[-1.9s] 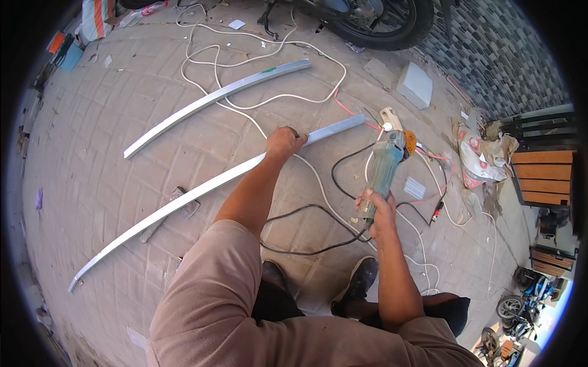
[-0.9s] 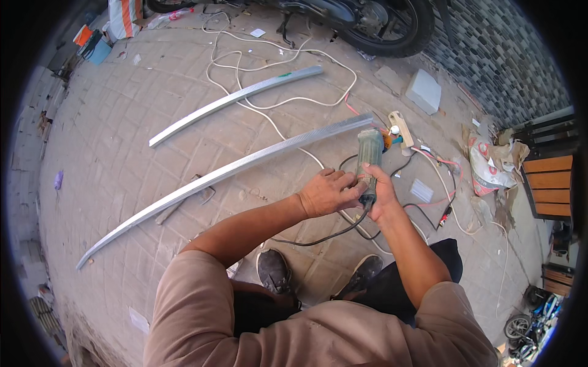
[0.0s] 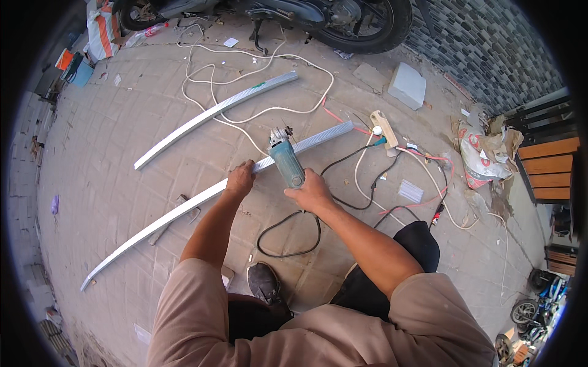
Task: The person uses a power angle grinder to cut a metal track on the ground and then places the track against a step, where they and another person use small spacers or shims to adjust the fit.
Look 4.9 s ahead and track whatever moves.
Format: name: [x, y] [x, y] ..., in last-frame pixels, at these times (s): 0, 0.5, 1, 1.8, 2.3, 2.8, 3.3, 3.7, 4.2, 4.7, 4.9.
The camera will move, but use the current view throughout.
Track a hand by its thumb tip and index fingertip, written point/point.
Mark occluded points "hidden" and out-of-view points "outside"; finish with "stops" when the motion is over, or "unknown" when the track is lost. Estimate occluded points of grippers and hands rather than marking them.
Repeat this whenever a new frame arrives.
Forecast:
teal angle grinder: [287, 161] [288, 162] [289, 165] [286, 167] [293, 168] stops
long silver metal track: [207, 194] [209, 196] [211, 195] [211, 197] [214, 195] [215, 194] [217, 202] stops
left hand: [255, 175]/[254, 164] [256, 179]/[255, 170] [255, 179]/[255, 169] [263, 180]/[258, 171] [263, 178]/[256, 170] [264, 174]/[257, 168] [267, 185]/[260, 175] stops

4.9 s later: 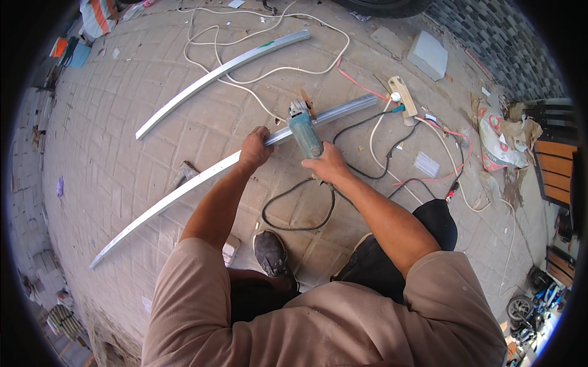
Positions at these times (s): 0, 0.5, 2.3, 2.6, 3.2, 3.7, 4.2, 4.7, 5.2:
teal angle grinder: [305, 132] [306, 133] [327, 126] [327, 125] [328, 127] [329, 130] [319, 133] [342, 132] [380, 144]
long silver metal track: [221, 166] [218, 162] [226, 166] [226, 166] [225, 167] [225, 167] [225, 161] [231, 165] [262, 157]
left hand: [275, 148]/[268, 137] [271, 142]/[266, 133] [272, 153]/[267, 142] [272, 153]/[267, 142] [272, 154]/[267, 142] [270, 154]/[266, 143] [267, 145]/[263, 133] [278, 144]/[273, 129] [324, 138]/[307, 134]
right hand: [305, 162]/[315, 153] [307, 164]/[318, 153] [327, 154]/[336, 146] [326, 153]/[336, 146] [327, 156]/[337, 148] [329, 160]/[338, 150] [324, 168]/[337, 154] [333, 164]/[342, 160] [353, 158]/[364, 158]

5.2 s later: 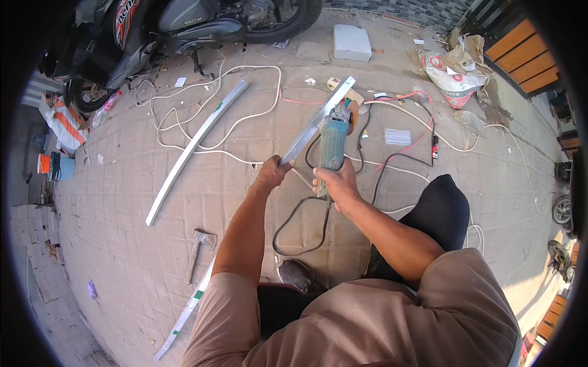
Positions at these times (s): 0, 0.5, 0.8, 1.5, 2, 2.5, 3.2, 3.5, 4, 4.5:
teal angle grinder: [334, 142] [349, 105] [332, 127] [319, 165] [307, 216] [303, 209] [303, 208] [304, 209] [306, 207] [310, 205]
long silver metal track: [253, 200] [231, 190] [234, 218] [207, 231] [215, 238] stops
left hand: [294, 162]/[281, 165] [264, 166]/[250, 160] [278, 184]/[264, 173] [234, 210]/[235, 205] [235, 233]/[235, 223] stops
right hand: [316, 166]/[328, 161] [332, 137]/[342, 129] [320, 154]/[329, 149] [340, 194]/[340, 172] [334, 220]/[327, 201] [327, 209]/[319, 194] [328, 208]/[317, 194] [328, 208]/[317, 194] [330, 206]/[317, 193] [334, 204]/[322, 190]

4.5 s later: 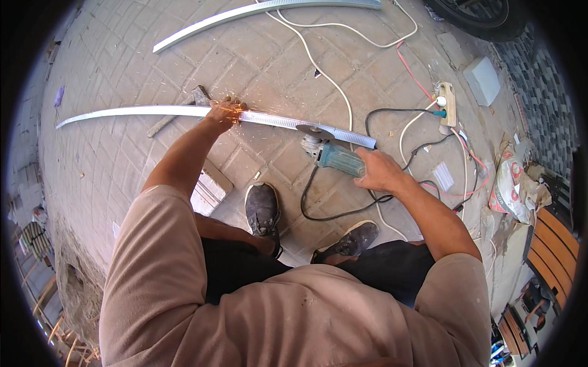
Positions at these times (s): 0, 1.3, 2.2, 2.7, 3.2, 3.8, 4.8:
teal angle grinder: [338, 158] [343, 155] [349, 156] [338, 146] [322, 137] [323, 137] [368, 147]
left hand: [238, 115]/[244, 106] [236, 115]/[243, 112] [239, 118]/[242, 110] [243, 120]/[241, 108] [241, 119]/[239, 105] [242, 118]/[241, 106] [254, 110]/[260, 103]
right hand: [360, 178]/[360, 156] [365, 176]/[364, 153] [369, 182]/[370, 156] [323, 176]/[336, 169] [308, 164]/[326, 160] [306, 163]/[323, 161] [375, 184]/[387, 162]

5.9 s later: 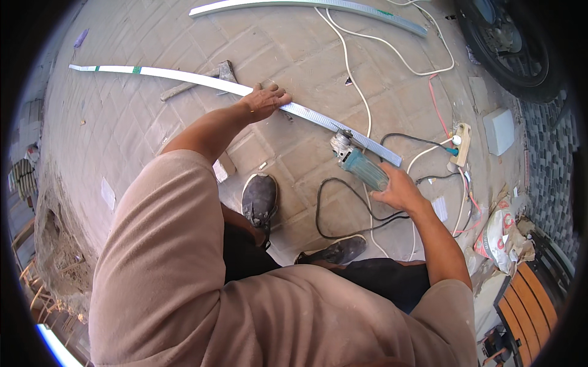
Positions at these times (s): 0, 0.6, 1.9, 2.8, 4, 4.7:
teal angle grinder: [361, 165] [360, 166] [369, 168] [373, 170] [444, 215] [439, 221]
small metal offcut: hidden hidden hidden hidden [369, 136] [357, 44]
left hand: [279, 105]/[284, 102] [283, 110]/[289, 101] [277, 105]/[284, 102] [277, 107]/[284, 102] [359, 161]/[351, 143] [360, 68]/[356, 83]
right hand: [376, 194]/[381, 170] [378, 193]/[382, 169] [388, 193]/[388, 169] [393, 195]/[393, 170] [411, 225]/[414, 219] [405, 231]/[410, 223]

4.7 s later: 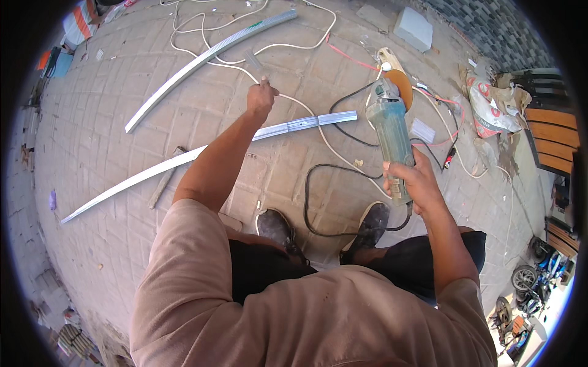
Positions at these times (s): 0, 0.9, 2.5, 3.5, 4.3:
teal angle grinder: [391, 131] [394, 137] [357, 76] stops
long silver metal track: [202, 152] [202, 152] [204, 150] [206, 118] hidden
small metal offcut: [254, 64] [236, 57] stops
left hand: [268, 80]/[276, 92] [378, 191]/[370, 172] [226, 152]/[223, 138] [243, 117]/[237, 113] [76, 243]/[75, 255]
right hand: [388, 165]/[391, 157] [384, 139]/[378, 146] [364, 106]/[375, 83] [331, 138]/[329, 140] [562, 253]/[521, 228]

